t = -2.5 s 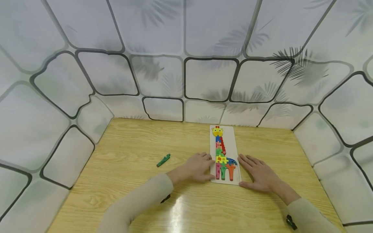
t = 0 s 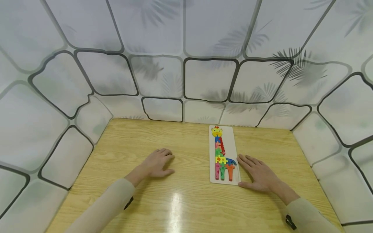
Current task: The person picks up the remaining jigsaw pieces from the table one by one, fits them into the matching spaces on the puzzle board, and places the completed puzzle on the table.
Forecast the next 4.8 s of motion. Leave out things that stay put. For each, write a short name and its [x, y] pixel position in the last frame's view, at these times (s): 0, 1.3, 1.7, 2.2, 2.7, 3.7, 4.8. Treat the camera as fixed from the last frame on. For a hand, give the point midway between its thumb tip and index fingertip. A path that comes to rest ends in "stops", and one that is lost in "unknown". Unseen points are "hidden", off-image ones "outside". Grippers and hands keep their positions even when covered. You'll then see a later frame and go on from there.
left hand: [175, 163] [165, 161] [164, 160] [162, 159] [161, 159] [159, 160] [164, 162]

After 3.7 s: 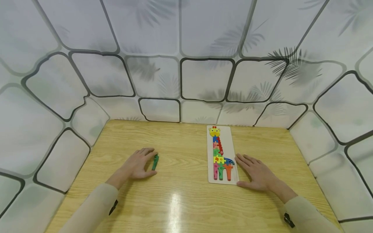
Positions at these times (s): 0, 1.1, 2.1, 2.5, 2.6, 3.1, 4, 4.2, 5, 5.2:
dark green jigsaw piece: [155, 162] [160, 164] [172, 164] [180, 165] [182, 165] [189, 166] [202, 168] [205, 170] [213, 170] [215, 171]
left hand: [157, 161] [162, 163] [174, 164] [181, 165] [183, 165] [190, 166] [203, 168] [206, 170] [214, 171] [216, 172]

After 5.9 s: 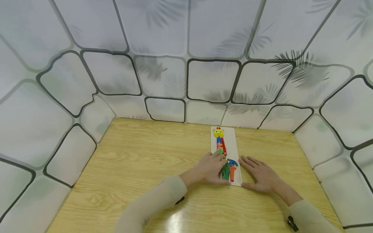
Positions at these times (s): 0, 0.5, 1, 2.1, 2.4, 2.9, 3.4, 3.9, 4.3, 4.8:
dark green jigsaw piece: [227, 171] [232, 170] [235, 171] [237, 171] stops
left hand: [229, 172] [234, 171] [237, 171] stops

